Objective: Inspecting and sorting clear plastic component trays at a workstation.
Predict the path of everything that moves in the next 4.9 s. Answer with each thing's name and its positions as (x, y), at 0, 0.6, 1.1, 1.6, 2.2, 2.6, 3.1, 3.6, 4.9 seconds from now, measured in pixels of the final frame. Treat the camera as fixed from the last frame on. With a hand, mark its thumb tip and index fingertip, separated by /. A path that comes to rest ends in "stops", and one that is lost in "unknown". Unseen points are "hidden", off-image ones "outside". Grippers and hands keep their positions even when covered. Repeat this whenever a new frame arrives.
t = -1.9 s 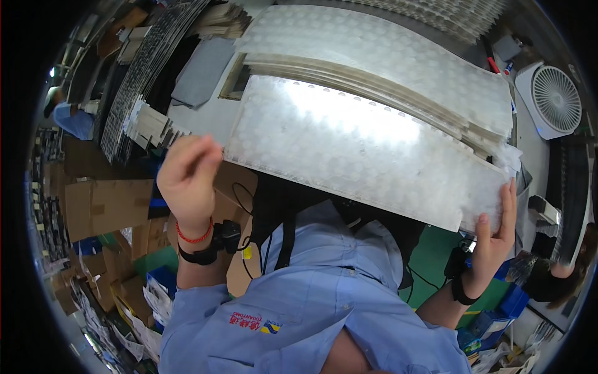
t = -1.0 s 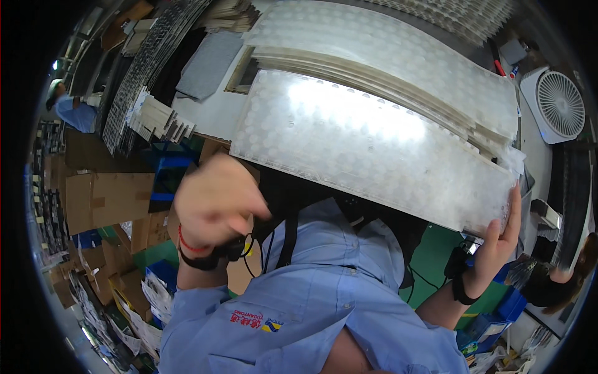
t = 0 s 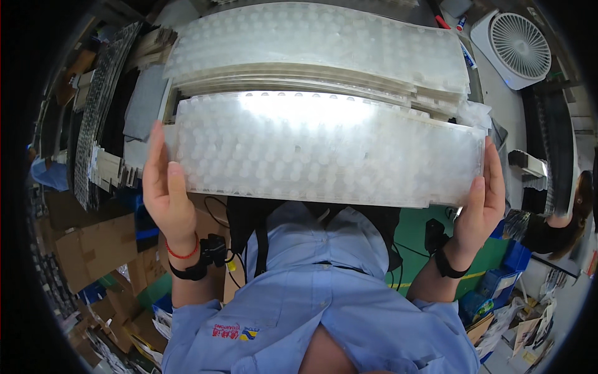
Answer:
stack of clear plastic sheets: (327, 151) (324, 149) (342, 154) (330, 155) (330, 155) (328, 153) (336, 152) (321, 146) (332, 149)
clear dotted plastic sheet: (327, 148) (326, 146) (347, 151) (344, 144) (348, 149) (331, 149) (338, 148) (317, 143) (333, 146)
left hand: (169, 165)/(158, 132) (293, 289)/(303, 261) (170, 150)/(163, 122) (182, 154)/(176, 125) (180, 147)/(172, 117) (177, 146)/(174, 120) (161, 158)/(174, 113) (199, 192)/(179, 117) (236, 162)/(219, 99)
right hand: (480, 177)/(490, 146) (460, 173)/(479, 145) (479, 172)/(480, 154) (476, 170)/(484, 158) (483, 180)/(498, 159) (462, 177)/(474, 153) (478, 182)/(486, 144) (476, 186)/(489, 153) (465, 158)/(471, 127)

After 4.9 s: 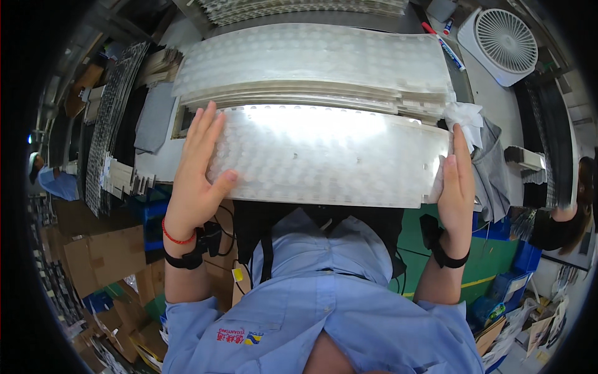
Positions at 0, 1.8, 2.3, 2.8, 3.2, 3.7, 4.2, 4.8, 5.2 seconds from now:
stack of clear plastic sheets: (327, 157) (311, 162) stops
clear dotted plastic sheet: (327, 154) (312, 153) hidden hidden hidden hidden hidden hidden hidden
clear dotted plastic sheet: (316, 56) (321, 59) (319, 158) (308, 143) (319, 143) (312, 152) stops
clear dotted plastic sheet: hidden hidden (304, 55) (304, 55) (304, 55) (304, 55) (304, 55) (294, 57) (286, 48)
left hand: (239, 170)/(223, 114) (147, 130)/(150, 120) (146, 157)/(155, 133) (173, 162)/(161, 137) (184, 155)/(173, 123) (179, 190)/(187, 148) (177, 65)/(183, 65) (166, 75)/(176, 73) (164, 63)/(170, 54)
right hand: (456, 157)/(461, 127) (501, 153)/(462, 121) (448, 175)/(468, 127) (486, 187)/(508, 146) (485, 171)/(506, 141) (476, 164)/(483, 132) (511, 164)/(499, 132) (510, 175)/(501, 145) (516, 181)/(508, 149)

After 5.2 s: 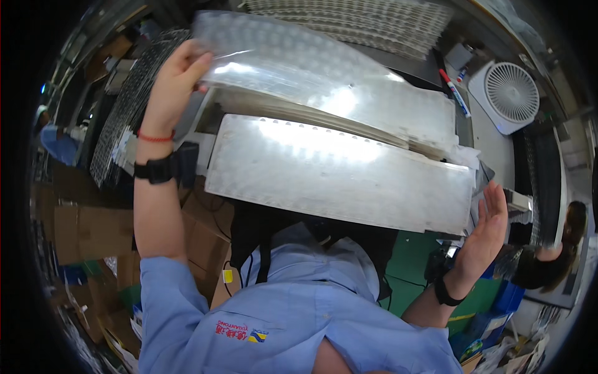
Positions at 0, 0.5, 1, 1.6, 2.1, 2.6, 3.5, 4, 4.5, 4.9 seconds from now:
clear dotted plastic sheet: (327, 75) (336, 138) (338, 158) (335, 166) (340, 137) (330, 177) (339, 171) stops
left hand: (211, 56)/(216, 49) (176, 112)/(182, 92) (195, 152)/(191, 105) (180, 118)/(192, 106) (179, 113)/(181, 93) (216, 134)/(212, 104) (211, 187)/(214, 139) (195, 69)/(206, 66) (218, 58)/(218, 52) (166, 67)/(168, 49)
right hand: (501, 215)/(498, 188) (455, 201)/(493, 167) (469, 221)/(510, 193) (467, 207)/(501, 183) (466, 209)/(504, 186) (468, 209)/(489, 191) (461, 211)/(478, 176) (504, 211)/(503, 180) (503, 222)/(503, 194) (454, 210)/(504, 170)

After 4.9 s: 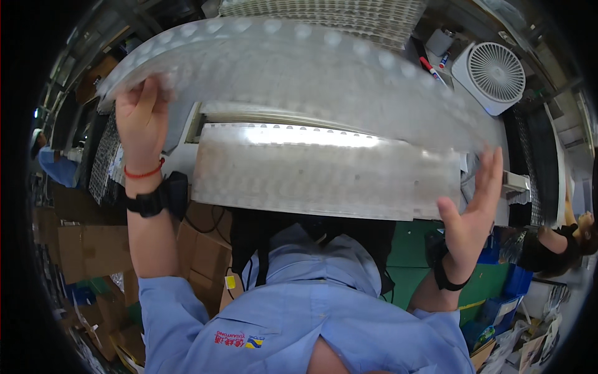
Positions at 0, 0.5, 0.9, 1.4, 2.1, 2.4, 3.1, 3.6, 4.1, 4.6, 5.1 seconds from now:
stack of clear plastic sheets: (327, 172) (327, 172) (326, 171) (325, 169) (329, 157) (332, 157) (330, 167) (325, 166) (333, 159) (351, 147) (353, 147)
clear dotted plastic sheet: (308, 79) (320, 182) (320, 175) (320, 166) hidden hidden hidden hidden hidden hidden hidden
left hand: (150, 85)/(149, 67) (181, 161)/(174, 148) (200, 165)/(189, 141) (154, 172)/(192, 138) (178, 169)/(199, 140) (191, 166)/(208, 144) (188, 199)/(206, 181) (163, 199)/(195, 172) (151, 207)/(189, 166) (218, 204)/(198, 152) (245, 201)/(208, 155)
right hand: (442, 196)/(493, 150) (455, 197)/(465, 183) (454, 186)/(473, 157) (483, 202)/(466, 168) (466, 192)/(454, 173) (469, 187)/(462, 164) (465, 223)/(495, 187) (272, 240)/(255, 196) (280, 200)/(265, 168) (289, 190)/(296, 135) (291, 191)/(303, 134)

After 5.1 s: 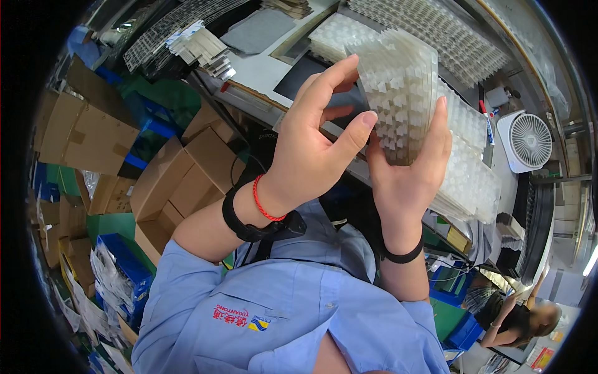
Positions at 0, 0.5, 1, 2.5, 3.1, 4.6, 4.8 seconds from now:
stack of clear plastic sheets: (425, 136) (426, 134) (426, 134) (428, 146) (431, 146) (440, 137) (439, 139)
left hand: (369, 121)/(354, 63) (347, 138)/(345, 81) (367, 169)/(367, 100) (392, 193)/(374, 103) (398, 191)/(382, 98) (417, 192)/(406, 102) (413, 194)/(405, 104)
right hand: (386, 140)/(446, 98) (383, 144)/(442, 99) (386, 144)/(443, 98) (370, 144)/(430, 99) (373, 143)/(432, 99) (390, 144)/(435, 98) (386, 142)/(429, 98)

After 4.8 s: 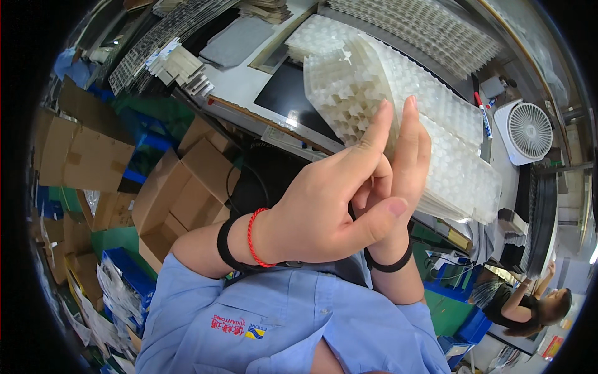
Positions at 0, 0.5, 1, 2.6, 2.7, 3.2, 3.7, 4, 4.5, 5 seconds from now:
stack of clear plastic sheets: (430, 140) (422, 147) (414, 146) (395, 168) (392, 167) (384, 163) stops
clear dotted plastic sheet: (416, 79) (416, 79) (416, 79) (421, 75) (395, 141) (385, 157) (387, 160) (387, 160) (387, 160) hidden
clear dotted plastic sheet: hidden hidden hidden hidden (402, 74) (402, 74) (385, 88) (390, 59) (395, 90) (368, 170)
left hand: (394, 209)/(383, 110) (395, 202)/(378, 102) (380, 210)/(357, 101) (273, 35)/(277, 3) (263, 97)/(259, 41) (285, 190)/(293, 66) (306, 36)/(298, 35) outside outside (304, 35)/(291, 32)
right hand: (370, 150)/(412, 99) (358, 148)/(400, 103) (348, 160)/(376, 109) (535, 154)/(536, 137) (512, 175)/(515, 154) (464, 237)/(487, 162) (488, 220)/(511, 152) (506, 188)/(520, 145) (522, 174)/(533, 151) (492, 187)/(497, 167)

